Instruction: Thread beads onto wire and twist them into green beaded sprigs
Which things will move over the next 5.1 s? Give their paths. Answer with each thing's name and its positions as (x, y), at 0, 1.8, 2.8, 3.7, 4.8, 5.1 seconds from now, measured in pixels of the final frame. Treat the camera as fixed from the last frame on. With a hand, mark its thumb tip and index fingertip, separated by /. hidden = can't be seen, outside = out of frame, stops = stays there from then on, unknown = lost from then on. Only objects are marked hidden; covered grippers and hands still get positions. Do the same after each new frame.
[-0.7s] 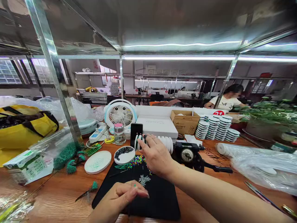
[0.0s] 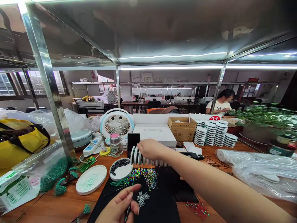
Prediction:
green beaded line: (138, 175) (138, 156) (140, 156) (137, 133) (141, 155) (140, 155)
left hand: (136, 191)/(142, 186) (139, 161)/(141, 170) (131, 171)/(126, 163) (138, 120)/(136, 122) (133, 181)/(140, 183) (132, 180)/(141, 180)
right hand: (139, 148)/(141, 151) (132, 141)/(140, 149) (133, 140)/(141, 148) (143, 143)/(144, 143) (136, 141)/(140, 146) (137, 145)/(137, 145)

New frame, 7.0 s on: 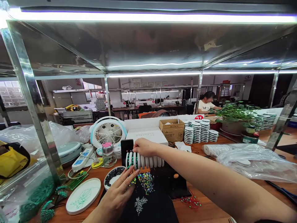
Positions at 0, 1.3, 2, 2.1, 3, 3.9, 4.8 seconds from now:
right hand: (134, 151)/(134, 153) (132, 152)/(131, 153) (130, 147)/(129, 150) (129, 150)/(128, 152) (128, 152)/(127, 151) (154, 197)/(153, 202) (141, 154)/(143, 154)

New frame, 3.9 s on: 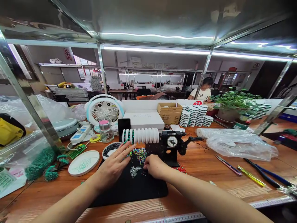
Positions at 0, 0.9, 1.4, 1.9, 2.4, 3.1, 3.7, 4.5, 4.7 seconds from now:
left hand: (124, 160)/(132, 161) (122, 158)/(131, 159) (124, 148)/(131, 148) (127, 138)/(131, 139) (127, 136)/(128, 138) (130, 134)/(130, 134) (128, 134)/(129, 135) (128, 144)/(132, 123) (127, 143)/(133, 120)
right hand: (146, 166)/(145, 169) (136, 130)/(138, 131) (138, 128)/(140, 130) (138, 119)/(142, 122) (134, 163)/(133, 162) (131, 160)/(130, 161) (132, 130)/(133, 132) (130, 133)/(129, 136) (129, 132)/(128, 135)

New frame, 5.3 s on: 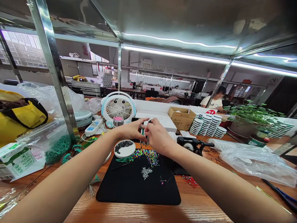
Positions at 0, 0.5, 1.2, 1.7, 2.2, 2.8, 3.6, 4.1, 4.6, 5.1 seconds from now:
row of white spools: (157, 138) (156, 139) (159, 139) (165, 139) (158, 138) (157, 137) (157, 137) (156, 136) (156, 139) (161, 138)
green beaded line: (146, 136) (147, 137) (152, 138) (155, 137) (149, 122) (149, 122) (149, 134) (148, 135) (151, 136) (152, 136)
left hand: (147, 142)/(150, 118) (147, 142)/(150, 119) (149, 144)/(153, 123) (151, 135)/(156, 135) (152, 109)/(150, 110) (155, 109)/(153, 109) (151, 149)/(160, 150) (142, 152)/(152, 152) (147, 141)/(154, 141) (150, 137)/(154, 138)
right hand: (148, 133)/(145, 132) (146, 132)/(147, 133) (160, 132)/(159, 131) (160, 134)/(158, 131) (160, 135)/(158, 132) (159, 136)/(159, 133) (159, 135)/(158, 132) (159, 129)/(159, 132) (156, 125)/(158, 127) (146, 163)/(145, 163)

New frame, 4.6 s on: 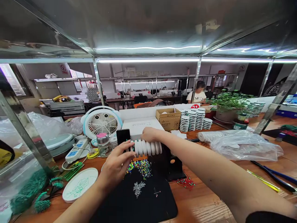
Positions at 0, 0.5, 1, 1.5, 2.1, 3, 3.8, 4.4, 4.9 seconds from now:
left hand: (130, 155)/(137, 153) (132, 150)/(137, 149) (132, 150)/(137, 149) (132, 150)/(137, 149) (131, 152)/(138, 151) (134, 156)/(134, 144) (134, 156)/(133, 129) (135, 155)/(133, 128) (134, 159)/(132, 132)
right hand: (140, 134)/(144, 135) (137, 178)/(135, 178) (134, 171)/(133, 171) (134, 177)/(132, 178) (137, 156)/(136, 158) (138, 154)/(137, 157) (136, 143)/(134, 145) (134, 144)/(135, 144) (136, 145)/(136, 142)

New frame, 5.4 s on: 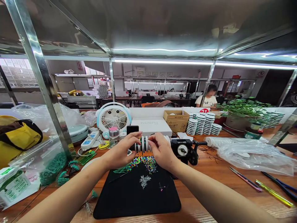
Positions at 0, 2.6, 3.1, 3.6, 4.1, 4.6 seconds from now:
right hand: (152, 142)/(149, 142) (197, 147)/(188, 146) (176, 151)/(170, 140) (153, 133)/(157, 137) (145, 159)/(145, 161) (139, 164)/(138, 164)

